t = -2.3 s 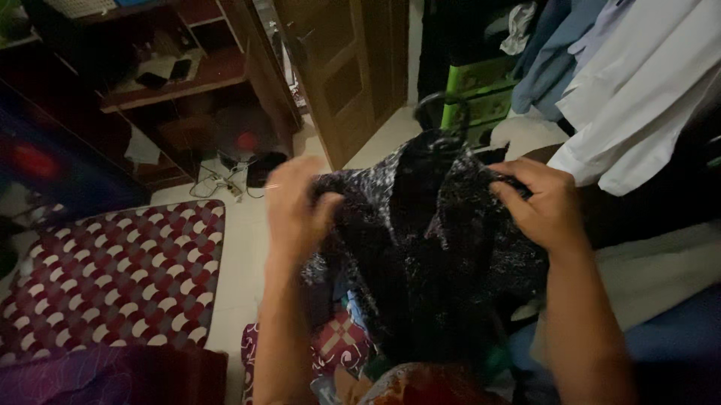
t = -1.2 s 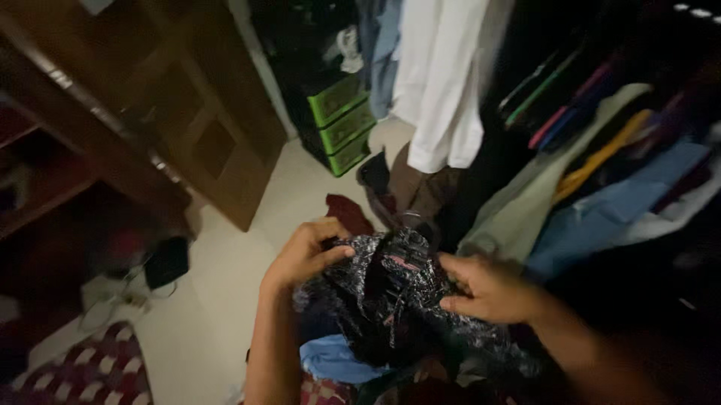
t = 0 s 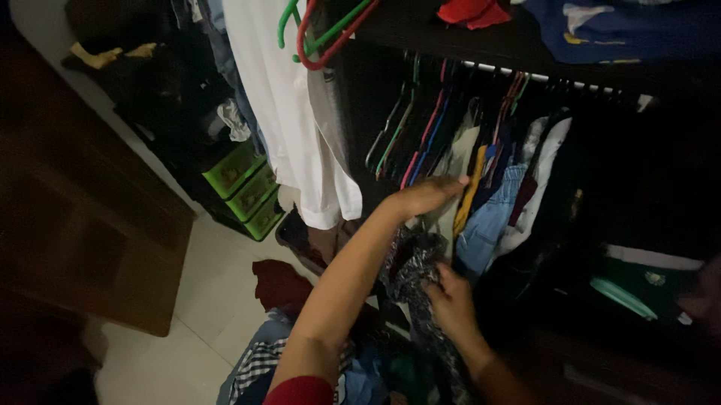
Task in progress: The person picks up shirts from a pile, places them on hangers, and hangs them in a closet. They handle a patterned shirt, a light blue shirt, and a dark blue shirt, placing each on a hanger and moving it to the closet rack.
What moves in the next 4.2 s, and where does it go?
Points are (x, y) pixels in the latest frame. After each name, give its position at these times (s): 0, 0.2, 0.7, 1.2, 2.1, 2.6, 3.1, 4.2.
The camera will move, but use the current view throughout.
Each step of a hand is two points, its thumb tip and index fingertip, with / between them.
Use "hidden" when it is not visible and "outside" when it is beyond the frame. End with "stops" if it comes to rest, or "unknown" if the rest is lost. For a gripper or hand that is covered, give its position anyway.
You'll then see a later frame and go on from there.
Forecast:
black-and-white patterned shirt with hanger: (419, 292) (397, 279) (378, 268) (332, 277) (381, 211) outside stops
light blue printed T-shirt: (363, 380) (363, 380) (363, 380) (363, 380) (363, 380) (363, 380) (363, 380) outside
left hand: (469, 179)/(461, 184) (429, 164)/(435, 168) (407, 168)/(413, 160) (401, 170)/(412, 167) (428, 177)/(417, 165) (419, 204)/(411, 191) (335, 369)/(331, 361) outside
right hand: (426, 282)/(424, 265) (411, 262)/(408, 247) (433, 248)/(434, 244) (414, 183)/(415, 177) (436, 118)/(442, 119) (381, 195)/(381, 163) (305, 311)/(301, 293) (307, 404)/(303, 402)

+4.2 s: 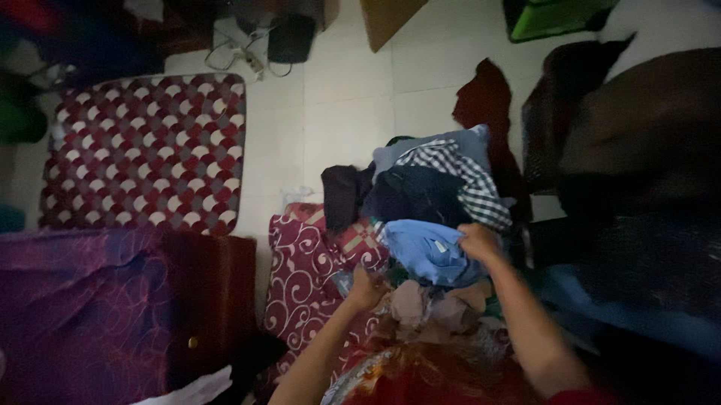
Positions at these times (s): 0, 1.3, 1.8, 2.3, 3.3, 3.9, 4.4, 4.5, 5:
light blue printed T-shirt: (430, 252) (493, 240) (561, 210) (561, 94) (504, 214) (472, 241) (454, 207) (461, 204) (461, 200)
left hand: (388, 287)/(384, 276) (529, 168)/(545, 171) (408, 156)/(414, 140) (340, 31)/outside (528, 133)/(547, 107) (439, 210)/(434, 207) (399, 274)/(398, 275) (401, 284)/(398, 283) (409, 269)/(402, 264)
right hand: (460, 237)/(457, 231) (563, 193)/(549, 161) outside outside (545, 182)/(588, 102) (498, 140)/(498, 134) (423, 226)/(418, 206) (414, 215)/(404, 196) (421, 173)/(416, 167)

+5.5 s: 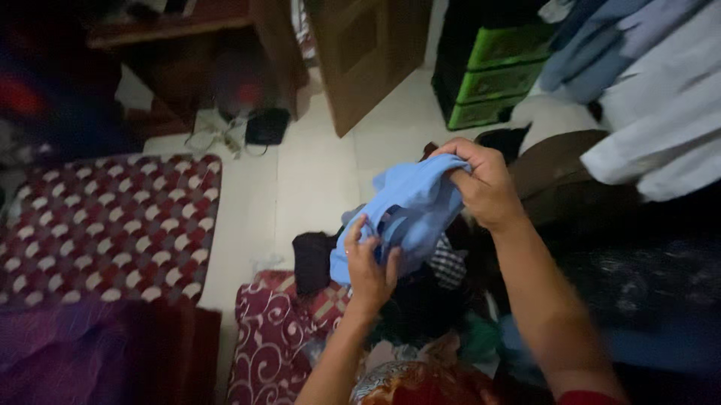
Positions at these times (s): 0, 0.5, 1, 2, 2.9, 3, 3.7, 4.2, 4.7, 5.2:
light blue printed T-shirt: (406, 214) (499, 256) (524, 241) (471, 232) (433, 259) (451, 255) (451, 256) (449, 263) (432, 261) (415, 266)
black plastic hanger: hidden hidden hidden hidden hidden hidden hidden outside (655, 219) (455, 227)
left hand: (392, 249)/(377, 239) (394, 239)/(400, 231) (402, 260)/(406, 253) (367, 269)/(376, 257) (348, 205)/(336, 189) (359, 202)/(348, 184) (403, 204)/(394, 181) (397, 211)/(390, 188) (380, 208)/(383, 182) (344, 206)/(350, 185)
right hand: (443, 168)/(430, 162) (556, 162)/(546, 149) (588, 167)/(580, 148) (521, 173)/(509, 157) (492, 283)/(480, 270) (535, 257)/(530, 233) outside outside (555, 285)/(564, 272) (532, 299)/(511, 287)

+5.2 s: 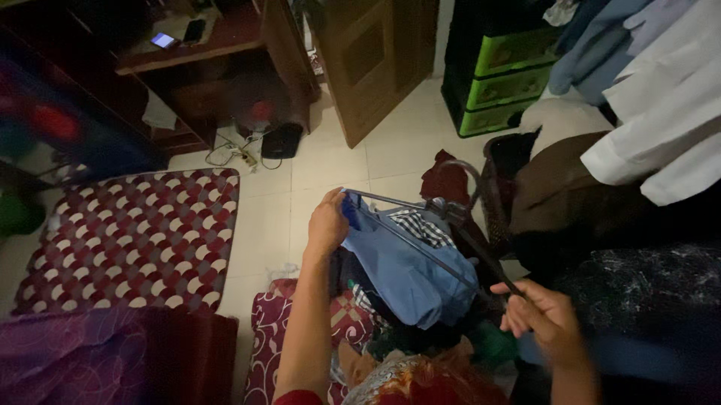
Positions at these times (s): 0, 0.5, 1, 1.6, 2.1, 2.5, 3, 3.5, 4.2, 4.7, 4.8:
light blue printed T-shirt: (408, 270) (413, 274) (414, 272) (422, 265) (430, 261) (425, 257) (409, 259) (428, 252) (425, 232) (412, 234) (418, 250)
black plastic hanger: (439, 231) (395, 229) (399, 228) (391, 221) (403, 212) (404, 211) (393, 202) (407, 184) (479, 147) (504, 184) (476, 181)
left hand: (338, 214)/(344, 194) (364, 226)/(363, 216) (358, 231)/(359, 221) (360, 234)/(354, 230) (367, 228)/(365, 222) (369, 230)/(370, 222) (364, 220)/(360, 219) (370, 195)/(370, 184) (302, 174)/(300, 174) (260, 158)/(259, 159) (282, 145)/(281, 145)
right hand: (514, 297)/(496, 286) (455, 263)/(445, 262) (413, 239)/(402, 230) (465, 217)/(466, 215) (493, 207)/(496, 197) (505, 190)/(499, 179) (439, 219)/(444, 206) (461, 200)/(462, 173) (530, 161)/(531, 146) (543, 213)/(533, 198) (536, 228)/(518, 215)

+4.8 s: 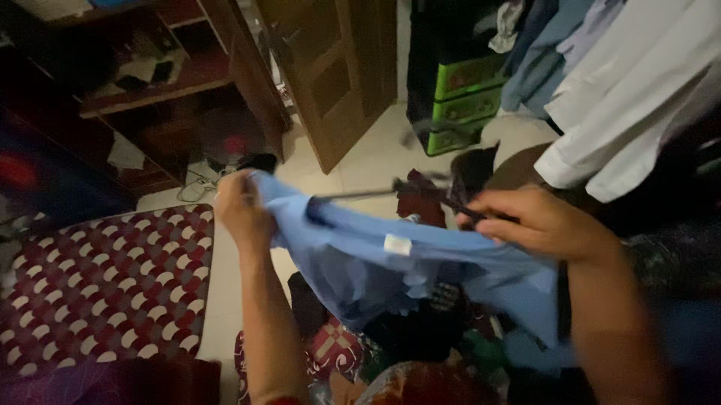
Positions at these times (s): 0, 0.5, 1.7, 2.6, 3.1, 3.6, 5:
light blue printed T-shirt: (389, 264) (495, 300) (630, 361) outside outside outside (603, 261)
black plastic hanger: (434, 195) (453, 211) (560, 225) outside outside outside hidden
dark navy shirt: (411, 335) (411, 335) (411, 335) hidden hidden hidden (406, 256)
left hand: (249, 178)/(248, 177) (378, 210)/(397, 215) (553, 241)/(563, 242) (720, 242)/(715, 244) outside outside (408, 313)/(405, 308)
right hand: (490, 232)/(475, 222) (520, 286)/(493, 239) (612, 268)/(628, 239) outside outside outside (440, 262)/(440, 257)

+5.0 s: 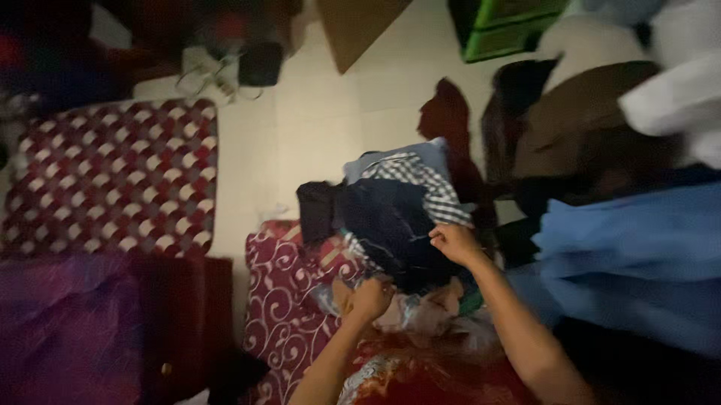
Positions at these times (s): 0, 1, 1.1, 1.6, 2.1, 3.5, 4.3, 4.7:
dark navy shirt: (394, 231) (372, 255) (386, 248) (391, 222) (379, 231) (394, 252) (386, 257) (366, 283)
left hand: (392, 289)/(390, 283) (347, 290)/(345, 287) (342, 264)/(353, 265) (297, 181)/(295, 178) (259, 220)/(254, 191) (376, 241)/(362, 241) (391, 257)/(402, 254) (346, 241)/(358, 233)
right hand: (430, 239)/(430, 233) (395, 240)/(390, 226) (394, 237)/(388, 224) (493, 151)/(497, 130) (506, 113)/(514, 96) (426, 195)/(416, 174) (364, 287)/(365, 280) (326, 368)/(323, 354)

